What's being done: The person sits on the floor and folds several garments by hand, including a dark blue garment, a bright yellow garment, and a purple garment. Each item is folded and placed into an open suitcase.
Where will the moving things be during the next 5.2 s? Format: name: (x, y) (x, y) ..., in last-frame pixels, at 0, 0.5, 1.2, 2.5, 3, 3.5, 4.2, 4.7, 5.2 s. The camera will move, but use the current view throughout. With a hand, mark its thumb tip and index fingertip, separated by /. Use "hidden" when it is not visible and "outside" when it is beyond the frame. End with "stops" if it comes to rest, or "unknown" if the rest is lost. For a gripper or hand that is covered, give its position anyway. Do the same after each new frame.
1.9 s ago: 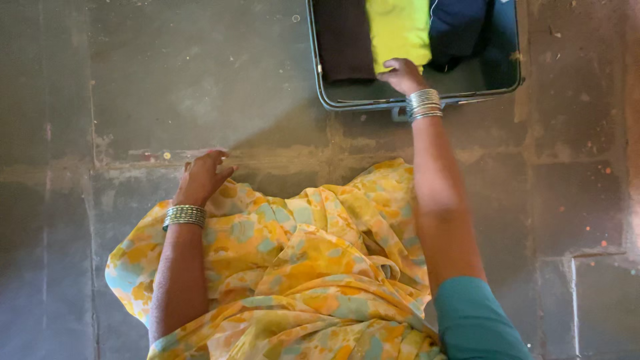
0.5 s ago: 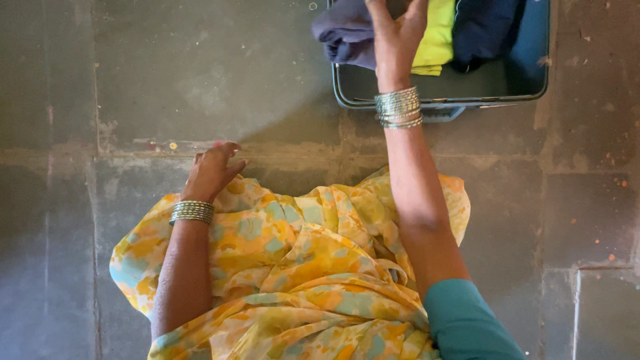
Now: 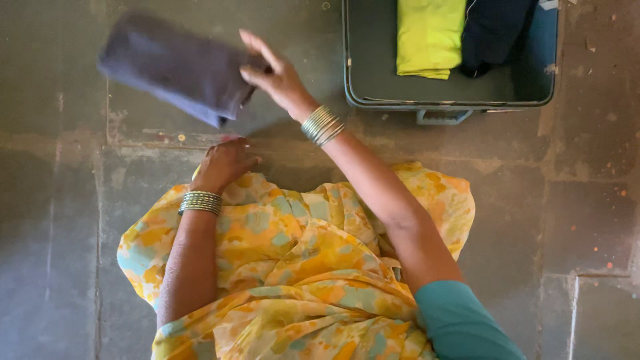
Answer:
purple garment: (180, 68) (192, 92) stops
bright yellow garment: (429, 38) (429, 38) (434, 29) hidden (197, 22) stops
dark blue shorts with white piping: (494, 34) (494, 34) (494, 34) (494, 34) (494, 34) (505, 24) (425, 18) (268, 73) (266, 64)
open blue suitcase: (450, 45) (450, 45) (450, 45) (450, 45) (450, 45) (450, 45) (450, 45) (450, 45) (455, 32)
right hand: (245, 78)/(245, 40) (322, 82)/(317, 68) (409, 65)/(449, 37) unknown

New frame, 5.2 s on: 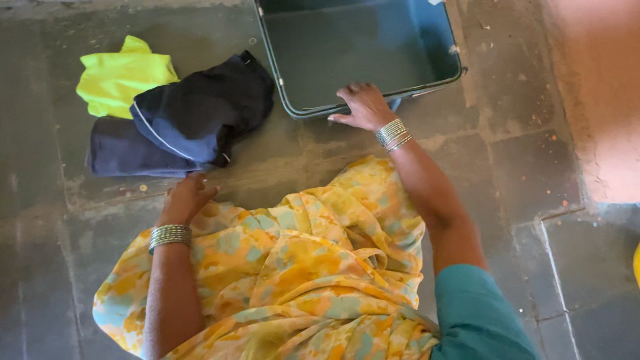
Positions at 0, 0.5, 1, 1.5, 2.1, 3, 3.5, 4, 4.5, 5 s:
purple garment: (128, 150) (128, 150) (128, 150) (128, 150) (128, 150) (128, 150) (128, 150) (117, 159) (77, 168) (40, 210)
dark blue shorts with white piping: (205, 110) (205, 110) (205, 110) (205, 110) (205, 110) (243, 124) (248, 132) stops
left hand: (217, 190)/(204, 178) (216, 188)/(205, 175) (215, 189)/(204, 177) (212, 189)/(199, 177) (215, 188)/(200, 178) (216, 189)/(205, 177) (216, 184)/(203, 172) (200, 161)/(182, 135) (149, 146)/(129, 129) (75, 227)/(74, 213)
right hand: (330, 118)/(341, 94) (333, 110)/(351, 103) (342, 113)/(360, 100) (334, 108)/(349, 95) (257, 170)/(262, 162) (264, 175)/(275, 166) (266, 195)/(248, 156) (264, 185)/(246, 153) (265, 184)/(248, 149) (265, 183)/(250, 147)

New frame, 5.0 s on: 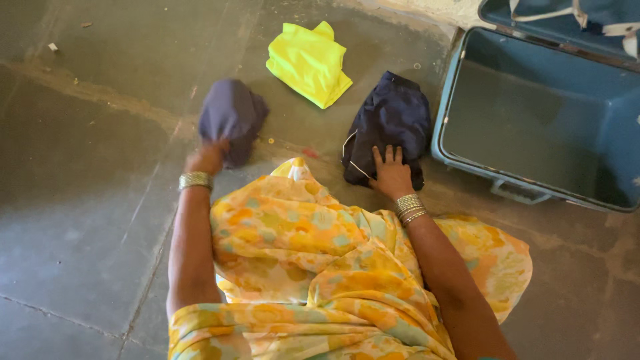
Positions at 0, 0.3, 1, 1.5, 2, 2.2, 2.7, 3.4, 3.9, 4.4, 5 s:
purple garment: (232, 118) (227, 111) (216, 156) stops
bright yellow garment: (309, 64) (309, 64) (291, 58) (226, 120) (231, 110) stops
dark blue shorts with white piping: (388, 130) (388, 130) (388, 130) (388, 130) (365, 127) (356, 124) (368, 151) (360, 167) (415, 185) (485, 161) (361, 69)
left hand: (216, 144)/(220, 133) (242, 126)/(238, 131) (275, 74)/(264, 56) (237, 156)/(234, 137) (330, 160)/(336, 140) (339, 149)/(348, 132) (378, 212)/(382, 202) (353, 145)/(358, 140) (417, 202)/(408, 148) (366, 180)/(366, 163) (267, 120)/(263, 110)
right hand: (370, 183)/(375, 146) (371, 183)/(375, 146) (363, 182)/(370, 144) (371, 180)/(370, 148) (368, 169)/(360, 149) (367, 159)/(363, 144) (373, 162)/(376, 149) (358, 175)/(377, 139) (425, 165)/(432, 143) (577, 126)/(586, 123) (480, 15)/(479, 0)

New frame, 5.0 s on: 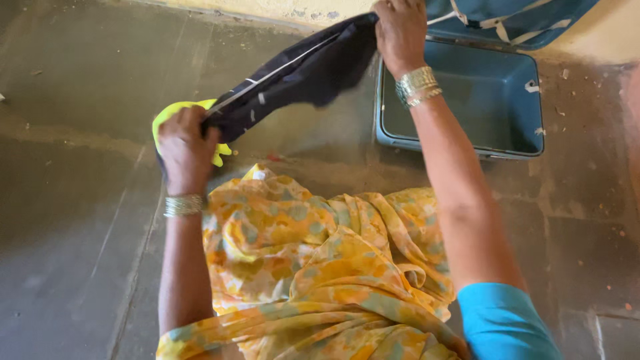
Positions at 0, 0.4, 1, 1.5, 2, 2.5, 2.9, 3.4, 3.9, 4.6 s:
dark blue shorts with white piping: (295, 78) (304, 108) (302, 112) (302, 111) (304, 111) (307, 102) (324, 120) (344, 142) (359, 153) (371, 168)
left hand: (216, 129)/(210, 121) (326, 169)/(322, 147) (310, 174)/(308, 158) (311, 157)/(313, 154) (311, 155)/(312, 151) (319, 149)/(319, 143) (325, 143)/(326, 135) (327, 185)/(324, 173) (336, 198)/(340, 192) (339, 206)/(341, 187)
right hand: (384, 24)/(380, 12) (367, 104)/(369, 97) (345, 169)/(344, 161) (345, 167)/(344, 162) (329, 169)/(333, 157) (331, 153)/(324, 135) (338, 153)/(338, 131) (369, 154)/(375, 134) (388, 166)/(396, 146) (413, 169)/(418, 154)

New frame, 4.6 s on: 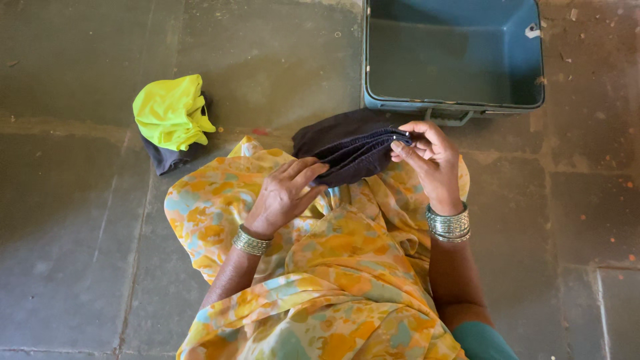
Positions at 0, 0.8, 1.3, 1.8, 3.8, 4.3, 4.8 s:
dark blue shorts with white piping: (350, 148) (347, 167) (342, 165) (345, 167) (279, 35) (300, 80) (301, 83)
left hand: (322, 189)/(322, 169) (324, 186)/(307, 170) (328, 186)/(329, 154) (338, 174)/(339, 154) (257, 114)/(252, 115) (261, 129)/(252, 125) (274, 127)/(275, 129)
right hand: (396, 146)/(401, 130) (390, 186)/(402, 168) (374, 191)/(367, 169) (377, 185)/(347, 181) (307, 39)/(313, 16) (300, 140)/(294, 135) (286, 142)/(280, 120)

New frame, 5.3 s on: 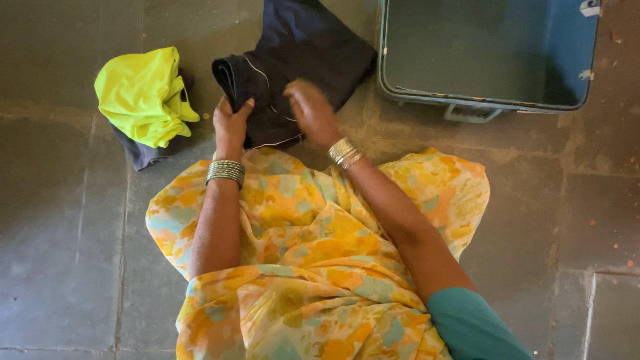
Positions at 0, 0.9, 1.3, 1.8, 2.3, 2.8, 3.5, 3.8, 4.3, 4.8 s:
dark blue shorts with white piping: (290, 72) (264, 90) (272, 98) (243, 105) (272, 85) (284, 90) (312, 91) (308, 89) (317, 85) (287, 77)
left hand: (252, 102)/(242, 95) (193, 87)/(168, 68) (186, 98)/(189, 79) (137, 112)/(139, 84) (180, 87)/(162, 71) (213, 94)/(176, 49) (243, 80)/(208, 40) (248, 91)/(218, 54) (255, 101)/(239, 60) (284, 151)/(290, 102)
right hand: (291, 103)/(290, 94) (316, 101)/(327, 73) (343, 81)/(349, 47) (327, 90)/(316, 64) (364, 40)/(372, 27) (312, 101)/(316, 74) (324, 85)/(339, 74) (326, 92)/(343, 48) (327, 102)/(326, 73) (318, 130)/(310, 96)

